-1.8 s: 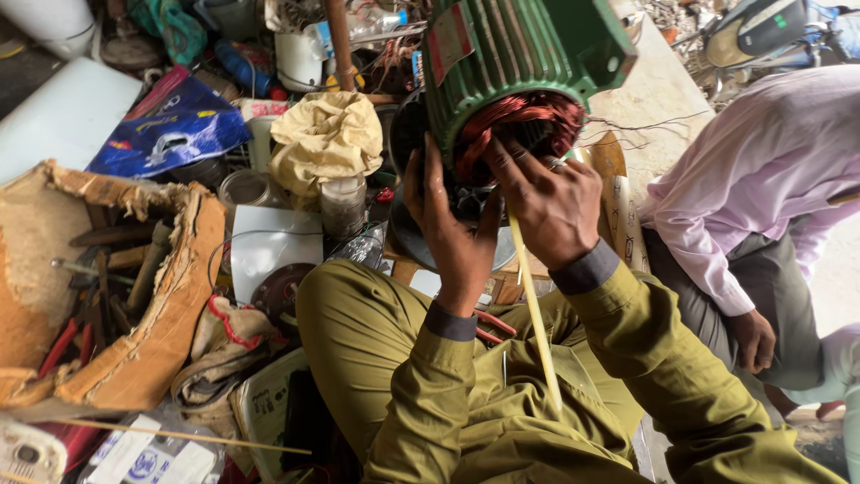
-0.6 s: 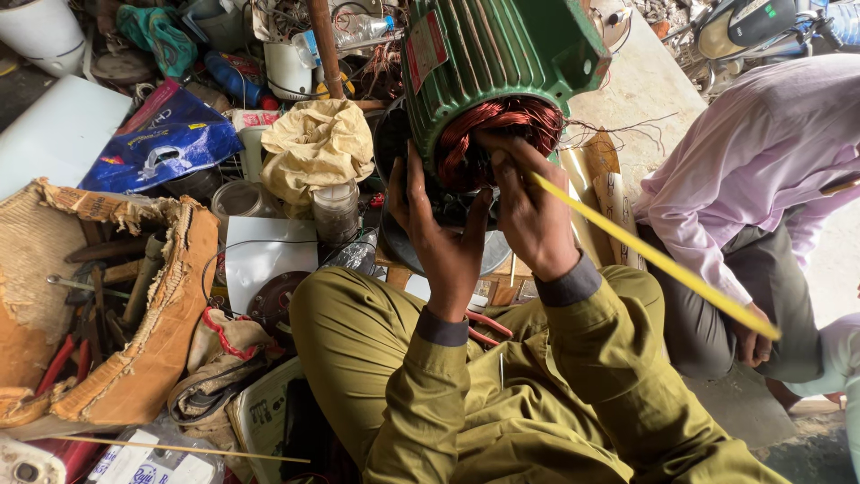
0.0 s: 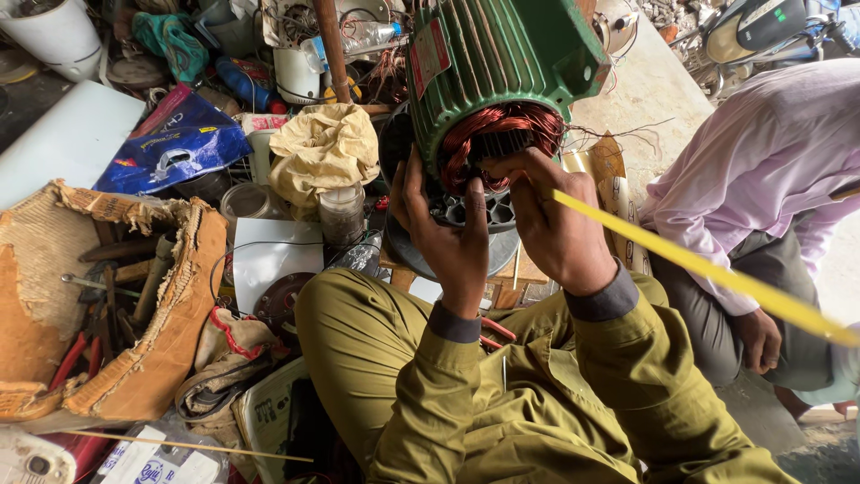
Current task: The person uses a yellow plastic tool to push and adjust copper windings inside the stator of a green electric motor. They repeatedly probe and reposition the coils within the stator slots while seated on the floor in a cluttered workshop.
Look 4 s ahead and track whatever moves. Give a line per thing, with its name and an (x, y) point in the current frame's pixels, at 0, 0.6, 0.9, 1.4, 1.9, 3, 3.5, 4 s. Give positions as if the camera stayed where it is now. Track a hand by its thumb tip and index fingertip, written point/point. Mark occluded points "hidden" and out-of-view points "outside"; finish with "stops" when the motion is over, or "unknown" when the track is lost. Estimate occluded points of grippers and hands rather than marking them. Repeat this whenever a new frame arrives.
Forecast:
long yellow plastic strip: (679, 255) (686, 299) (613, 219) (625, 223) (601, 300) (559, 284) (594, 274) (587, 262)
left hand: (478, 181)/(413, 147) (483, 158)/(407, 121) (482, 159)/(407, 118) (494, 167)/(403, 134) (499, 171)/(414, 146) (490, 170)/(414, 146) (495, 172)/(416, 148) (486, 170)/(415, 148)
right hand: (518, 177)/(495, 165) (547, 176)/(528, 145) (488, 137)/(482, 132) (499, 158)/(484, 140) (504, 186)/(479, 164) (488, 178)/(476, 147) (498, 176)/(482, 150) (483, 166)/(478, 146)

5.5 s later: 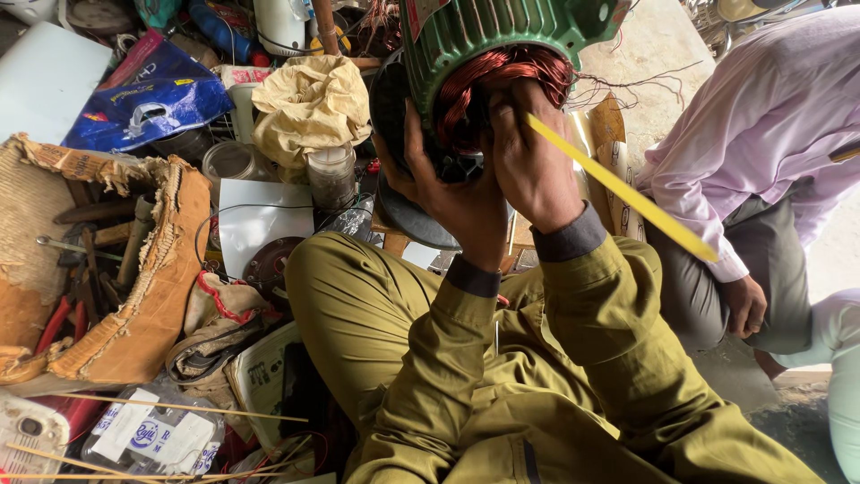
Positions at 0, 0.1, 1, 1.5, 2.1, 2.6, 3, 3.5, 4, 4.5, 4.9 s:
long yellow plastic strip: (607, 179) (608, 183) (624, 299) (609, 235) (647, 232) (653, 263) (669, 232) (681, 172) (674, 248) (680, 215) (672, 256)
green electric motor stator with copper windings: (500, 46) (507, 47) (502, 36) (510, 39) (515, 30) (510, 26) (512, 29) (510, 29) (517, 29) (518, 25) (514, 32)
left hand: (493, 132)/(411, 107) (495, 134)/(414, 108) (511, 137)/(402, 102) (501, 129)/(413, 99) (512, 128)/(414, 94) (511, 126)/(414, 100) (498, 132)/(414, 94) (502, 136)/(414, 95) (504, 131)/(421, 94) (499, 130)/(423, 93) (507, 123)/(410, 77)
right hand: (504, 103)/(501, 93) (504, 106)/(501, 95) (527, 162)/(507, 152) (523, 130)/(498, 99) (525, 131)/(505, 121) (540, 156)/(508, 132) (535, 118)/(511, 96) (534, 117)/(521, 110) (549, 123)/(535, 104) (546, 116)/(513, 102) (544, 148)/(515, 124)

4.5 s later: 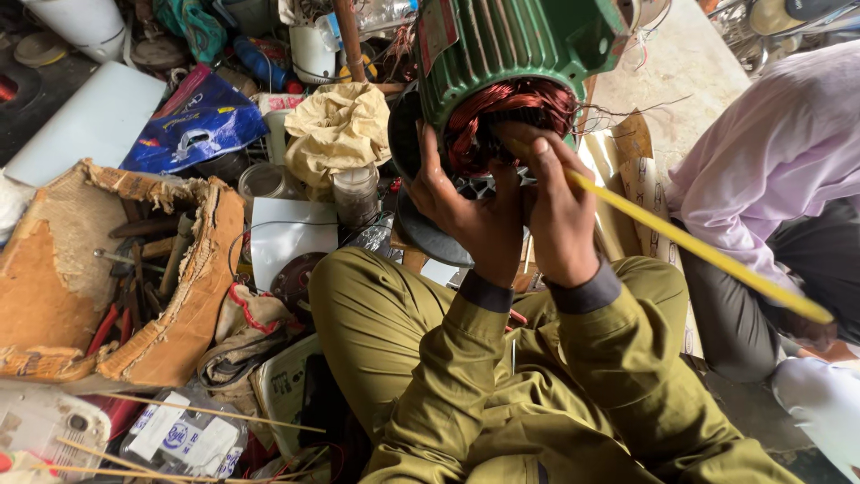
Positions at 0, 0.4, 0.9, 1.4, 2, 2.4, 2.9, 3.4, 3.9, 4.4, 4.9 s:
long yellow plastic strip: (672, 234) (665, 274) (633, 304) (683, 224) (637, 300) (634, 309) (645, 279) (560, 225) (639, 278) (689, 281) (627, 250)
left hand: (497, 157)/(426, 128) (506, 151)/(415, 114) (499, 153)/(420, 124) (505, 156)/(417, 125) (517, 158)/(430, 128) (509, 158)/(417, 134) (502, 167)/(424, 140) (502, 146)/(401, 134) (512, 159)/(411, 119) (496, 164)/(419, 130) (510, 155)/(397, 139)
right hand: (540, 144)/(511, 131) (541, 173)/(513, 151) (537, 187)/(503, 160) (545, 170)/(506, 145) (536, 191)/(512, 160) (531, 191)/(508, 155) (541, 161)/(527, 129) (507, 138)/(493, 116) (521, 177)/(500, 158) (550, 175)/(521, 141) (521, 148)/(507, 140)

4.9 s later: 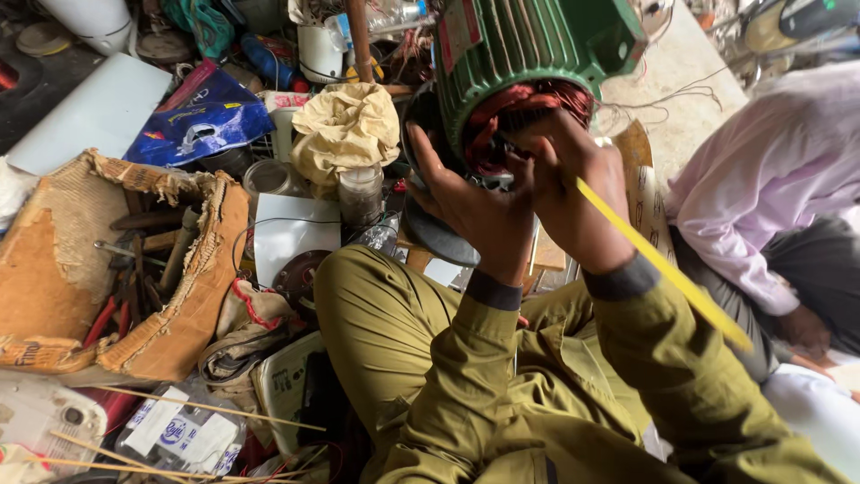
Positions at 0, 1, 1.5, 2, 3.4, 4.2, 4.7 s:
long yellow plastic strip: (642, 246) (680, 244) (693, 233) (668, 253) (625, 318) (758, 326) (735, 344)
green electric motor stator with copper windings: (529, 67) (522, 67) (525, 69) (542, 71) (519, 74) (567, 61) (410, 102)
left hand: (525, 151)/(414, 132) (521, 153)/(432, 142) (509, 159)/(457, 148) (531, 148)/(418, 144) (500, 142)/(420, 91) (532, 124)/(499, 45) (358, 30)/(363, 12)
right hand: (538, 143)/(526, 135) (552, 164)/(536, 149) (560, 174)/(548, 164) (541, 171)/(524, 148) (556, 206)/(546, 190) (668, 277)/(657, 271) (660, 280)/(652, 283)

